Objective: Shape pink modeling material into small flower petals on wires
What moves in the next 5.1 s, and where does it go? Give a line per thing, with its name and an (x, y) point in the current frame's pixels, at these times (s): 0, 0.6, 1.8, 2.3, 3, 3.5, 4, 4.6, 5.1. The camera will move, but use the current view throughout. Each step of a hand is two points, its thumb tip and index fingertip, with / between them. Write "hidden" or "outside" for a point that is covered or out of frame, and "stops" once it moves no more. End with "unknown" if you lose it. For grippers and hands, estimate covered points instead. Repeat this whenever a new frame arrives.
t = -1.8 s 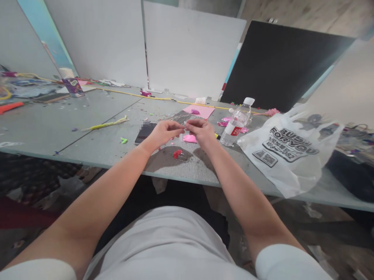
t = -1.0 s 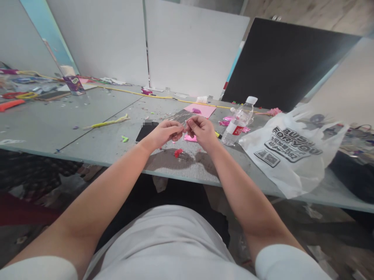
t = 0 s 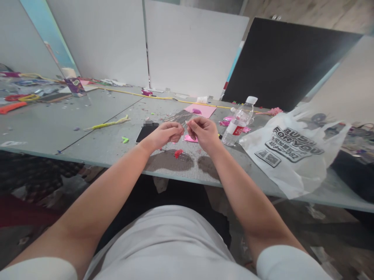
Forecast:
small pink clay petal: (188, 126) (179, 128) (184, 131) (188, 126) (189, 122) (191, 125) (188, 127) (185, 128) (180, 128)
right hand: (188, 120)/(187, 126) (178, 130)/(178, 130) (185, 128)/(187, 126) (191, 123)/(189, 127) (191, 122)/(192, 118) (192, 117)/(190, 123) (188, 120)/(189, 126) (183, 125)/(184, 130) (179, 130)/(177, 130)

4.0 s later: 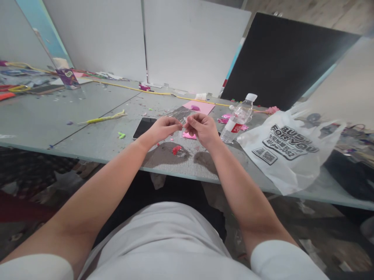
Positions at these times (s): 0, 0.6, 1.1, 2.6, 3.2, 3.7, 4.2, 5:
small pink clay petal: (187, 123) (183, 124) (178, 124) (184, 129) (188, 123) stops
right hand: (187, 116)/(188, 122) (181, 120)/(182, 126) (178, 126)/(175, 126) (190, 132)/(188, 134) (187, 120)/(190, 122) (185, 117)/(188, 117) (185, 117)/(185, 120) (183, 120)/(186, 126)

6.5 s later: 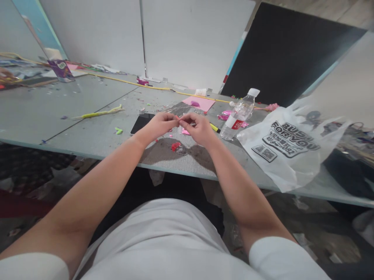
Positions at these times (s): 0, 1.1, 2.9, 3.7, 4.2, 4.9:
small pink clay rose bud: hidden hidden hidden (176, 152) (177, 180) (181, 187)
small pink clay petal: (179, 121) (180, 123) (204, 115) (199, 157) (189, 188) (185, 189)
left hand: (180, 123)/(175, 128) (182, 125)/(173, 129) (170, 137)/(169, 138) (177, 158)/(175, 156) (180, 185)/(179, 180) (185, 194)/(184, 186)
right hand: (179, 123)/(179, 123) (178, 123)/(181, 123) (203, 112)/(193, 119) (192, 160)/(190, 159) (181, 191)/(184, 179) (176, 192)/(183, 185)

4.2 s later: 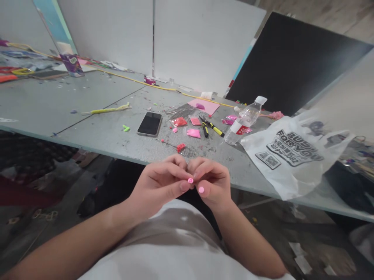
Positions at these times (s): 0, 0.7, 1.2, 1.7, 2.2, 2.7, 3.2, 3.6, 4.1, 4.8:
small pink clay rose bud: (191, 180) (194, 188) (195, 191) (196, 193) (195, 202) (194, 203) (190, 198) (178, 150) hidden hidden
left hand: (192, 186)/(194, 181) (197, 195)/(198, 187) (199, 198)/(200, 192) (198, 199)/(205, 193) (201, 204)/(211, 202) (195, 203)/(206, 205) (192, 201)/(197, 199) (176, 151)/(179, 151) (179, 135)/(180, 137) (177, 132)/(177, 131)
right hand: (194, 191)/(196, 181) (189, 192)/(195, 186) (193, 194)/(196, 188) (192, 201)/(197, 189) (193, 207)/(195, 192) (193, 207)/(197, 195) (191, 206)/(196, 193) (216, 131)/(214, 142) (190, 122)/(194, 128) (189, 128)/(195, 133)

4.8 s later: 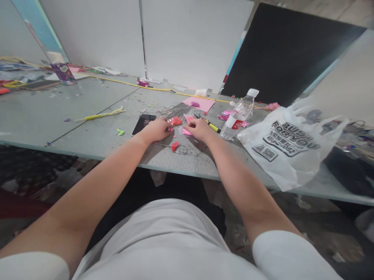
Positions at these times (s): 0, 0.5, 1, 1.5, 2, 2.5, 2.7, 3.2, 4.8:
small pink clay petal: hidden hidden hidden (185, 122) (186, 121) hidden hidden hidden (172, 182)
small lump of pink clay: hidden (175, 123) (175, 125) (174, 125) (169, 129) (168, 131) (169, 131) (163, 129) (163, 129)
left hand: (172, 132)/(173, 131) (178, 125)/(176, 124) (178, 128)/(178, 128) (176, 126)/(174, 128) (172, 133)/(171, 131) (171, 128)/(171, 125) (170, 126)/(171, 125) (177, 151)/(174, 153) (175, 185)/(172, 192)
right hand: (184, 126)/(190, 132) (175, 124)/(175, 124) (175, 126)/(178, 129) (183, 122)/(185, 124) (185, 122)/(185, 122) (182, 125)/(185, 125) (184, 121)/(185, 123) (179, 144)/(181, 148) (170, 184)/(173, 173)

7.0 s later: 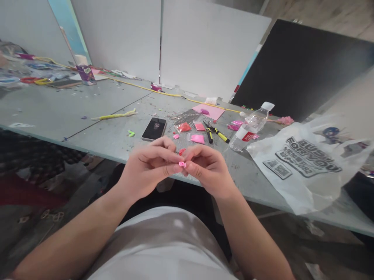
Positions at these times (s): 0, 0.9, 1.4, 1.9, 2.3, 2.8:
small pink clay rose bud: (182, 164) (184, 176) (183, 182) (184, 189) (183, 190) (181, 176)
left hand: (184, 168)/(183, 164) (187, 181)/(188, 177) (187, 189)/(190, 185) (188, 192)/(187, 193) (188, 194)/(185, 193) (184, 178)/(181, 176)
right hand: (183, 167)/(187, 165) (185, 179)/(185, 176) (183, 185)/(187, 186) (185, 187)/(189, 194) (185, 185)/(187, 194) (195, 170)/(193, 166)

